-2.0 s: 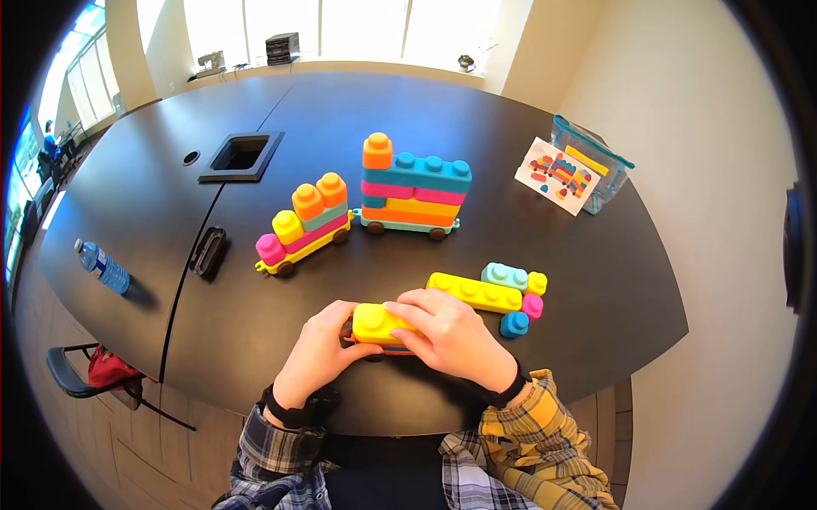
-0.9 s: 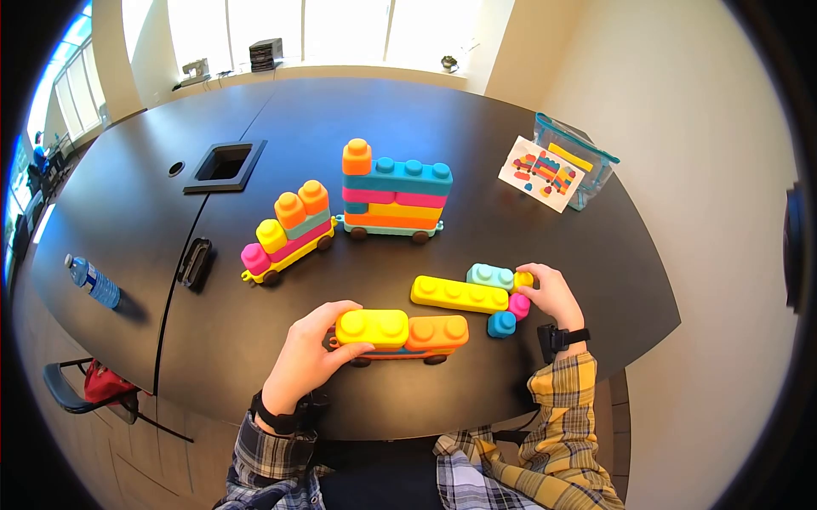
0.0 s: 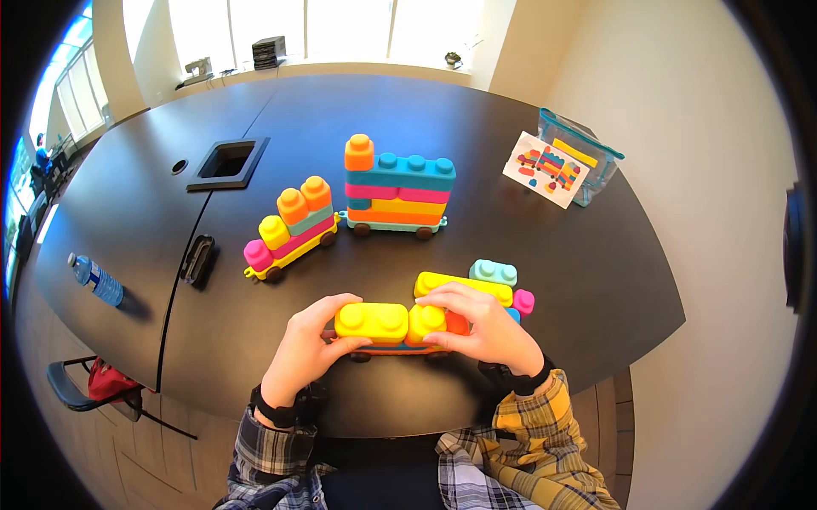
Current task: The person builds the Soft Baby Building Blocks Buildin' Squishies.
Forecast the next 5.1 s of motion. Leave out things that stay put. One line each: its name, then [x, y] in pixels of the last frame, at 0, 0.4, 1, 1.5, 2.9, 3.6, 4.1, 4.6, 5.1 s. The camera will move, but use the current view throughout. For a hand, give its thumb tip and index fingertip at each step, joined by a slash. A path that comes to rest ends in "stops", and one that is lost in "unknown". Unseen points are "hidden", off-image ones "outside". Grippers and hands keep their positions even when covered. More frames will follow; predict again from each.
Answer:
yellow two-stud block: [371, 321] [372, 322] [372, 321] [374, 322] [372, 322] [372, 325] [376, 339] stops
small yellow one-stud block: [426, 323] [426, 324] [425, 342] stops
small blue one-stud block: [512, 315] [512, 315] [505, 321] [487, 308] [459, 347] stops
long yellow four-stud block: [463, 286] [463, 286] [463, 286] [463, 286] [465, 291] [462, 289] [414, 313] stops
left hand: [366, 337]/[359, 296] [366, 336]/[360, 295] [366, 337]/[360, 296] [365, 337]/[361, 296] [364, 337]/[359, 296] [361, 339]/[352, 286] [343, 319]/[343, 260] [354, 319]/[352, 285] [355, 318]/[350, 284]
right hand: [426, 337]/[421, 299] [422, 341]/[419, 300] [507, 325]/[513, 304] [493, 318]/[500, 293] [495, 305]/[495, 276] [491, 301]/[495, 278] [456, 327]/[461, 281] [453, 316]/[447, 288] [465, 311]/[455, 273]

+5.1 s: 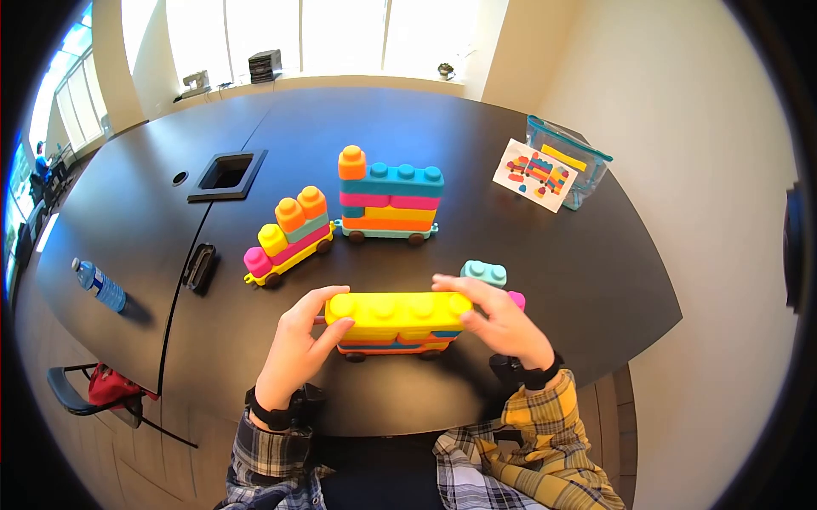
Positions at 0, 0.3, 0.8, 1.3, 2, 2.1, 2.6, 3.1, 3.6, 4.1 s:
orange wheeled block wagon: [396, 348] [393, 348] [393, 348] [391, 348] [392, 348] [392, 348] [393, 348] [393, 349] [403, 341] [489, 270]
yellow two-stud block: [369, 335] [369, 335] [369, 335] [369, 335] [369, 335] [369, 335] [369, 335] [369, 335] [381, 334] [476, 241]
small yellow one-stud block: [414, 337] [414, 337] [414, 337] [414, 337] [414, 337] [414, 337] [414, 337] [414, 337] [430, 332] [503, 261]
small blue one-stud block: [446, 334] [446, 334] [446, 334] [446, 334] [446, 334] [446, 334] [446, 334] [446, 334] [462, 329] [524, 274]
long yellow four-stud block: [398, 310] [400, 311] [399, 311] [394, 323] [398, 326] [399, 326] [399, 326] [398, 328] [410, 323] [495, 242]
mint two-stud block: [484, 273] [482, 274] [475, 254] [402, 298] [404, 301] [404, 301] [404, 301] [404, 301] [428, 298] [510, 225]
small pink one-stud block: [517, 301] [517, 301] [517, 301] [517, 301] [517, 301] [508, 306] [481, 282] [457, 303] [487, 299] [547, 248]
left hand: [349, 317]/[344, 285] [349, 316]/[342, 281] [354, 319]/[345, 287] [356, 319]/[346, 286] [354, 318]/[345, 285] [354, 318]/[345, 285] [357, 319]/[345, 286] [353, 321]/[345, 285] [358, 326]/[353, 292] [458, 233]/[461, 207]
right hand: [453, 308]/[444, 273] [495, 283]/[500, 255] [486, 270]/[487, 245] [421, 310]/[409, 270] [496, 293]/[499, 258] [506, 304]/[508, 275] [491, 292]/[495, 256] [459, 325]/[452, 268] [449, 345]/[442, 299] [506, 290]/[516, 269]

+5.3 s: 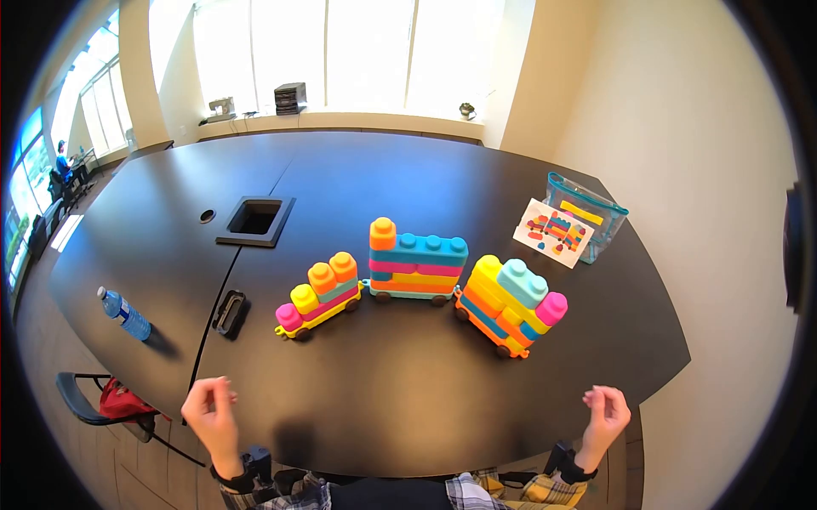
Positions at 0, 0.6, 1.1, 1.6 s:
left hand: [218, 375]/[224, 383] [156, 383]/[175, 400] [159, 380]/[176, 395] [232, 319]/[210, 308]
right hand: [593, 387]/[593, 387] [623, 386]/[614, 393] [618, 381]/[609, 389] [595, 377]/[590, 384]

